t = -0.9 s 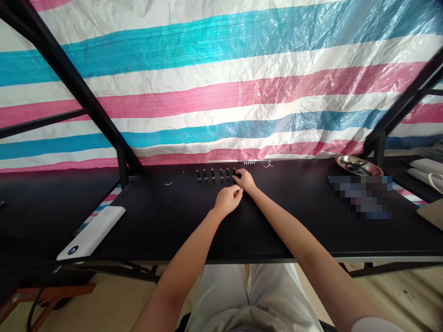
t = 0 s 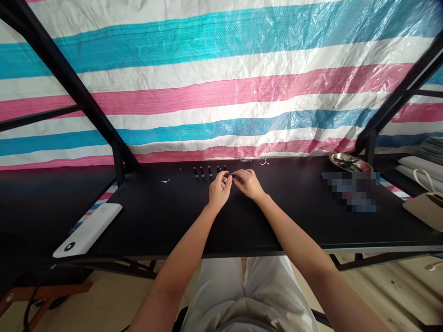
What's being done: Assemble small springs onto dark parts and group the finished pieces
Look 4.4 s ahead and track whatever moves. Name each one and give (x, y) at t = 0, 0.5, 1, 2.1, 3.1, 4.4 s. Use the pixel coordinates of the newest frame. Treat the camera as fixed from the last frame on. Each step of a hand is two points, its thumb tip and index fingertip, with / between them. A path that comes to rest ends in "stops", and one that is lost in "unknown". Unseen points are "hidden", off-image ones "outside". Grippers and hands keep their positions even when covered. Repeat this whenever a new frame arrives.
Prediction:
small dark part with metal tip: (231, 175) (235, 178) (237, 178) stops
left hand: (230, 178)/(228, 173) (236, 179)/(234, 178) (236, 182)/(235, 178) (233, 180)/(233, 180) (234, 182)/(235, 180) (232, 180)/(233, 184)
right hand: (234, 179)/(231, 176) (242, 180)/(236, 177) (244, 173)/(244, 183) (243, 174)/(244, 183) (245, 179)/(245, 186) (244, 181)/(244, 182)

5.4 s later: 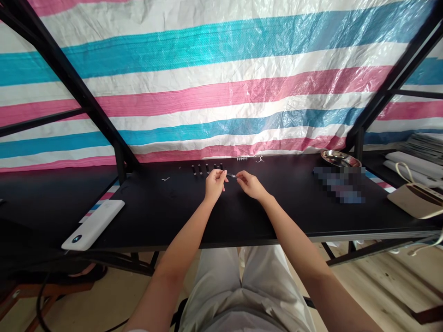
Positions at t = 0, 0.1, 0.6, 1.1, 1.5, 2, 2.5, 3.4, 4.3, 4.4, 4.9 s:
small dark part with metal tip: (232, 176) (232, 177) (236, 173) (233, 176) (233, 180) (251, 165) (257, 161) stops
left hand: (226, 172)/(225, 175) (228, 172)/(226, 175) (232, 175)/(230, 177) (232, 175)/(231, 178) (232, 177)/(231, 178) (230, 181)/(230, 181) (232, 183)/(234, 182) (232, 184)/(235, 183) (232, 183)/(234, 183) (230, 182)/(232, 183) (212, 173)/(211, 174)
right hand: (238, 180)/(236, 178) (236, 181)/(235, 180) (238, 176)/(238, 175) (234, 180)/(234, 180) (233, 183)/(234, 182) (252, 166)/(253, 166) (257, 161)/(260, 161) (261, 164)/(263, 164) (266, 172)/(268, 167) (264, 177)/(266, 175) (224, 171)/(225, 167)

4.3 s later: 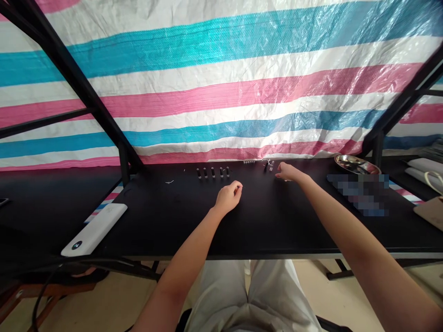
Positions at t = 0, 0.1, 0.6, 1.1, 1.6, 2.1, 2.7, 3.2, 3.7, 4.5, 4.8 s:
small dark part with metal tip: (228, 172) (228, 172) (228, 172) (227, 172) (236, 174) (244, 180) (244, 182) (243, 181) (245, 183) (266, 172) (270, 170)
left hand: (240, 189)/(242, 189) (238, 188)/(240, 189) (219, 178)/(218, 178) (214, 179)/(214, 179) (225, 172)/(233, 179) (240, 182)/(239, 180) (239, 184)/(240, 180) (236, 181)/(238, 180) (238, 185)/(239, 181) (241, 189)/(242, 185) (242, 191)/(245, 189)
right hand: (276, 177)/(277, 171) (273, 183)/(275, 180) (231, 175)/(232, 171) (228, 176)/(230, 175) (240, 179)/(235, 175) (256, 179)/(251, 178) (251, 181)/(251, 188) (252, 183)/(252, 182) (254, 185)/(253, 185) (265, 173)/(266, 174) (272, 172)/(273, 173)

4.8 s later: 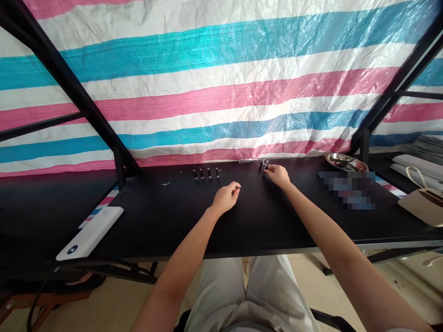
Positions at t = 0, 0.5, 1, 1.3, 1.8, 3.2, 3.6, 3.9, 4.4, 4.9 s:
small dark part with metal tip: (217, 173) (217, 173) (217, 173) (217, 173) (217, 173) (237, 182) (238, 186) stops
left hand: (238, 191)/(241, 189) (238, 191)/(241, 189) (238, 192)/(241, 189) (238, 192)/(241, 190) (228, 183)/(230, 179) (232, 183)/(233, 180) (234, 187)/(236, 183) (233, 188)/(235, 184) (235, 188)/(237, 187) (235, 187)/(235, 194)
right hand: (266, 171)/(267, 172) (261, 170)/(263, 171) (267, 173)/(266, 172) (266, 173)/(267, 173) (266, 178)/(268, 180) (244, 176)/(245, 183) (245, 179)/(245, 190) (245, 181)/(246, 191) (247, 184)/(247, 193) (246, 186)/(246, 193)

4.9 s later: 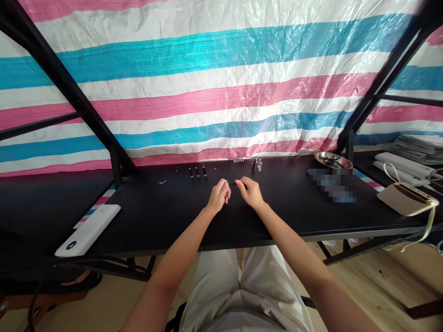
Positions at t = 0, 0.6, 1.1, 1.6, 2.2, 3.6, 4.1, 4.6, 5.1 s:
small dark part with metal tip: (232, 184) (233, 184) (232, 185) (231, 185) (234, 181) (233, 188) (231, 189) (249, 170) (254, 167)
right hand: (238, 182)/(238, 189) (238, 183)/(239, 189) (238, 183)/(238, 190) (237, 184)/(237, 189) (236, 184)/(235, 181) (240, 188)/(238, 188) (234, 189)/(232, 188) (249, 172)/(249, 172) (255, 171)/(256, 171)

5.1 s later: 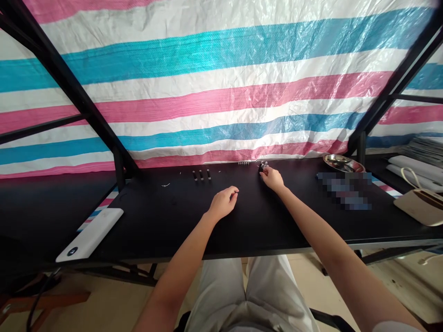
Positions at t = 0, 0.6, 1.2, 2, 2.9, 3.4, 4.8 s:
small dark part with metal tip: (209, 175) (209, 175) (209, 175) (209, 175) (208, 172) (235, 184) (238, 191)
left hand: (235, 196)/(240, 193) (236, 196)/(240, 194) (235, 196)/(239, 193) (235, 195)/(238, 194) (211, 177)/(211, 172) (234, 185)/(230, 184) (238, 190)/(238, 190)
right hand: (261, 174)/(263, 174) (268, 175)/(267, 174) (265, 176)/(266, 176) (267, 178)/(270, 176) (250, 188)/(247, 186) (245, 186)/(244, 191) (242, 192)/(240, 194)

